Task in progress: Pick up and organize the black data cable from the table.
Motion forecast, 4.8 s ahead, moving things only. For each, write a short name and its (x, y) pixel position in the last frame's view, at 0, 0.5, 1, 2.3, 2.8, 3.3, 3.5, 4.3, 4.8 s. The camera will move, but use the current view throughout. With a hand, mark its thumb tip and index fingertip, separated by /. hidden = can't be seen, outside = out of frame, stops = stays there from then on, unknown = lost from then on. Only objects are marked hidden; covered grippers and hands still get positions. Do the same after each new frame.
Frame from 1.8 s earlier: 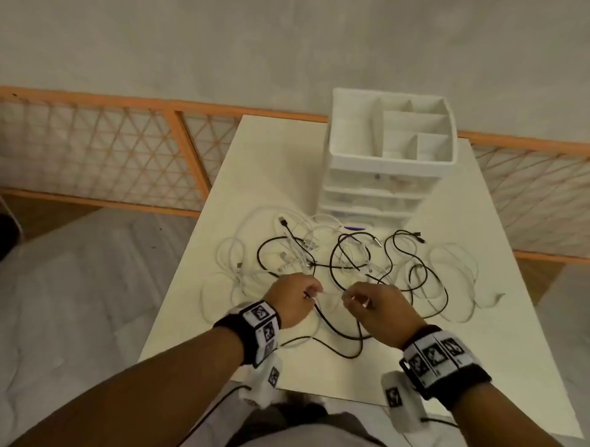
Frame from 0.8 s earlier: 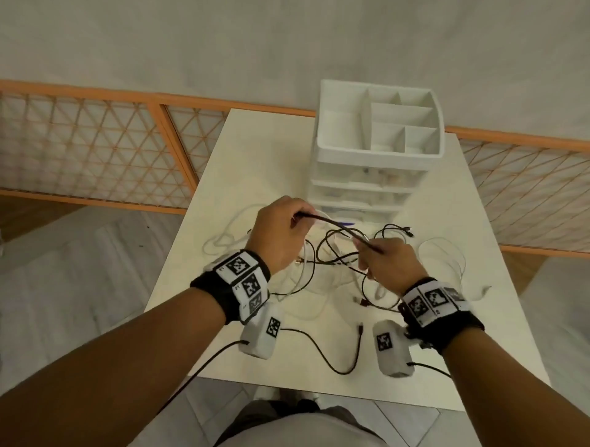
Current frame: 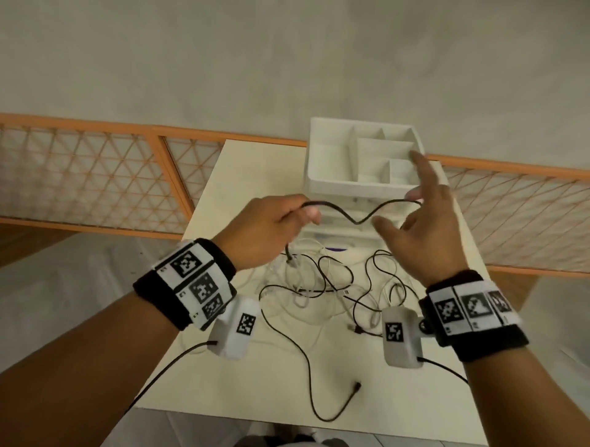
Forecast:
bunch of black data cables: (355, 221) (370, 211) (349, 254) (347, 278) (343, 285) (366, 231) (367, 224) (366, 247) (363, 256)
left hand: (313, 204)/(321, 223) (292, 230)/(295, 252) (275, 231)/(284, 235) (296, 289)/(302, 300) (307, 301)/(313, 314) (279, 254)/(276, 273) (273, 258)/(269, 279) (321, 244)/(317, 272) (351, 218)/(342, 256)
right hand: (376, 218)/(405, 160) (462, 165)/(444, 187) (425, 253)/(420, 219) (305, 415)/(324, 387) (319, 318)/(311, 319) (468, 186)/(462, 192) (485, 156)/(479, 163) (393, 221)/(389, 246) (337, 269)/(342, 268)

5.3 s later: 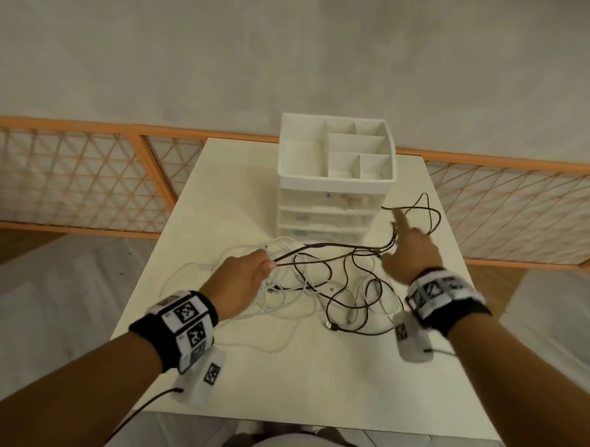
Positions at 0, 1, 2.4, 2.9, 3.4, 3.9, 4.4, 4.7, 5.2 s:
bunch of black data cables: (341, 251) (332, 260) (347, 258) (326, 257) (327, 268) (345, 237) (324, 267) (319, 264) (338, 278)
white data cable: (281, 290) (263, 293) (387, 207) (336, 248) (312, 245) (344, 242) (318, 276) (316, 273) (337, 278)
left hand: (270, 260)/(262, 277) (258, 277)/(260, 297) (263, 220)/(266, 242) (267, 233)/(273, 246) (302, 234)/(308, 258) (290, 268)/(288, 279) (280, 258)/(290, 262) (309, 233)/(297, 259) (251, 283)/(252, 294)
right hand: (386, 255)/(392, 205) (265, 303)/(274, 313) (476, 106)/(462, 107) (386, 233)/(394, 198) (325, 242)/(323, 226) (407, 222)/(400, 217) (319, 285)/(323, 234) (294, 272)/(303, 255) (366, 288)/(381, 238)

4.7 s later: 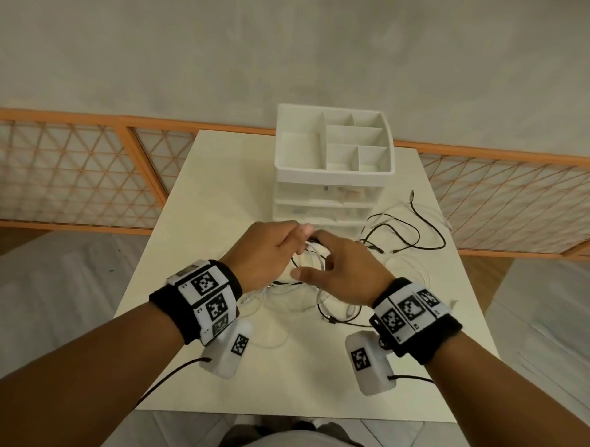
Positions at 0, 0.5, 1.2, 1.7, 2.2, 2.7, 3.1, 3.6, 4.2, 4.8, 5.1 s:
bunch of black data cables: (321, 258) (337, 272) (340, 266) (340, 270) (324, 274) (311, 242) (303, 212) (327, 234) (330, 231) (332, 240) (360, 197)
white data cable: (318, 267) (337, 272) (360, 272) (360, 277) (324, 284) (305, 228) (313, 241) (322, 267) (319, 264) (325, 244) (359, 207)
left hand: (310, 227)/(298, 254) (250, 278)/(251, 289) (278, 258)/(281, 264) (282, 262)/(285, 269) (304, 247)/(308, 267) (245, 185)/(255, 197) (277, 173)/(290, 184) (262, 242)/(265, 257) (240, 214)/(241, 231) (276, 178)/(278, 210) (330, 166)/(341, 195)
right hand: (295, 267)/(303, 250) (365, 281)/(379, 230) (357, 342)/(358, 340) (343, 347)/(343, 342) (308, 256)/(315, 260) (360, 221)/(360, 250) (324, 181)/(316, 199) (458, 137)/(435, 133) (463, 137)/(446, 135) (388, 194)/(402, 149) (348, 215)/(362, 231)

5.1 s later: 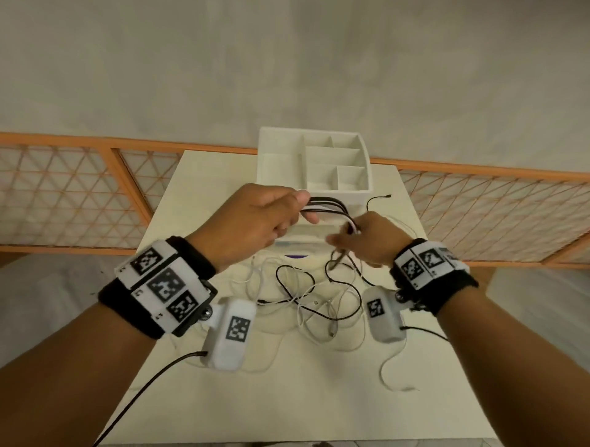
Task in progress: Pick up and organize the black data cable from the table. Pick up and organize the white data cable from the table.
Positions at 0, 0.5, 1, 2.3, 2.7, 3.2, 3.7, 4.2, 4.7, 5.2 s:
bunch of black data cables: (336, 217) (330, 276) (323, 254) (316, 231) (321, 239) (313, 262) (342, 272) (333, 255) (334, 263) (327, 244)
white data cable: (336, 226) (321, 285) (313, 268) (316, 241) (326, 253) (313, 266) (346, 277) (333, 260) (352, 268) (354, 247)
white data cable: (330, 323) (330, 323) (330, 323) (330, 323) (330, 323) (330, 323) (330, 323) (330, 323) (330, 323) (285, 285)
left hand: (304, 189)/(317, 217) (248, 287)/(256, 297) (258, 252)/(260, 268) (291, 216)/(293, 233) (273, 239)/(273, 256) (288, 230)/(284, 261) (260, 279)/(261, 293) (265, 299)/(267, 311) (257, 269)/(253, 287) (247, 250)/(247, 270)
right hand: (328, 233)/(342, 248) (360, 290)/(366, 259) (324, 262)/(319, 264) (313, 237)/(312, 221) (357, 211)/(356, 219) (301, 274)/(313, 285) (368, 284)/(364, 237) (339, 260)/(338, 246) (309, 324)/(316, 314) (327, 273)/(313, 274)

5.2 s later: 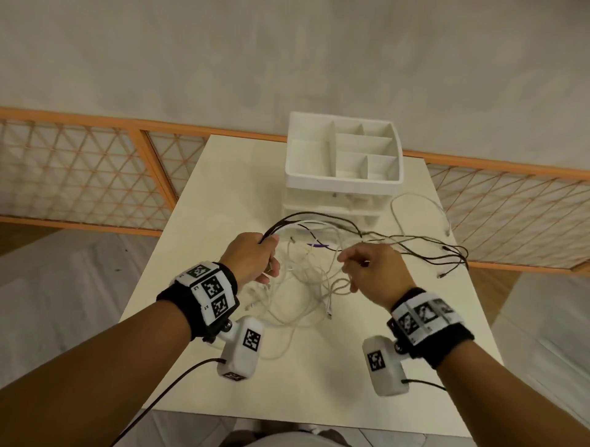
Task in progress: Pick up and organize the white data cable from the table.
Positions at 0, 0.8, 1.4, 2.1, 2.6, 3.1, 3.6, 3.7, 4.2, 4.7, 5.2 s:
bunch of black data cables: (355, 232) (359, 237) (343, 224) (348, 230) (365, 226) (351, 224) (333, 238) (334, 237) (347, 223) (336, 218) (341, 229)
white data cable: (383, 237) (388, 238) (354, 234) (373, 230) (382, 227) (370, 239) (367, 242) (368, 241) (359, 235) (356, 213) (357, 235)
white data cable: (323, 267) (428, 167) (353, 216) (411, 192) (402, 176) (419, 176) (434, 178) (427, 173) (393, 170) (360, 233) (387, 62)
left hand: (274, 234)/(273, 253) (300, 233)/(299, 248) (289, 188)/(298, 199) (289, 204)/(295, 217) (335, 209)/(344, 218) (302, 203)/(304, 218) (254, 234)/(250, 251) (258, 226)/(259, 238) (311, 203)/(315, 218) (280, 178)/(288, 193) (297, 208)/(293, 218)
right hand: (353, 262)/(339, 262) (468, 110)/(450, 123) (369, 188)/(364, 201) (450, 150)/(431, 143) (433, 124)/(411, 128) (494, 140)/(483, 137) (548, 143)/(548, 109) (511, 131)/(501, 103) (462, 123)/(462, 91) (404, 251)/(404, 265) (442, 126)/(426, 122)

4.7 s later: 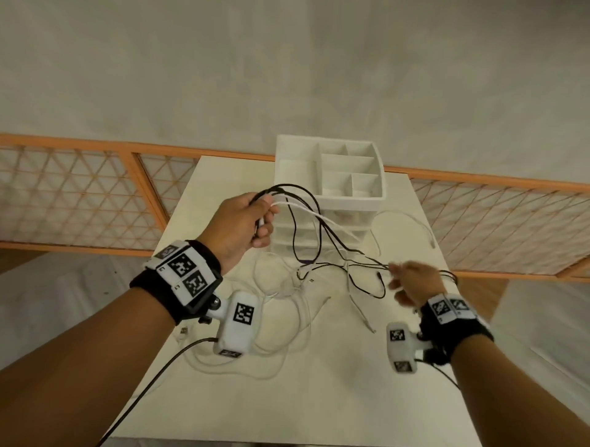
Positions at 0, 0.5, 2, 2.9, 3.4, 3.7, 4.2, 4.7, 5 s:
bunch of black data cables: (323, 235) (328, 246) (319, 249) (317, 241) (320, 251) (327, 250) (336, 219) (351, 147) (372, 102)
white data cable: (341, 230) (344, 251) (333, 245) (339, 227) (344, 237) (340, 251) (343, 210) (363, 157) (377, 115)
white data cable: (346, 249) (358, 96) (343, 218) (367, 232) (353, 229) (362, 271) (345, 214) (382, 160) (396, 118)
left hand: (268, 199)/(276, 213) (285, 226)/(281, 237) (239, 217)/(239, 221) (228, 210)/(231, 213) (243, 206)/(247, 211) (278, 202)/(281, 216) (340, 167)/(331, 218) (302, 177)/(290, 210) (340, 180)/(340, 200)
right hand: (391, 265)/(392, 278) (414, 150)/(400, 145) (431, 237)/(418, 245) (448, 194)/(463, 180) (419, 216)/(434, 191) (428, 197)/(448, 176) (326, 229)/(334, 175) (404, 183)/(409, 209) (403, 144)/(399, 179)

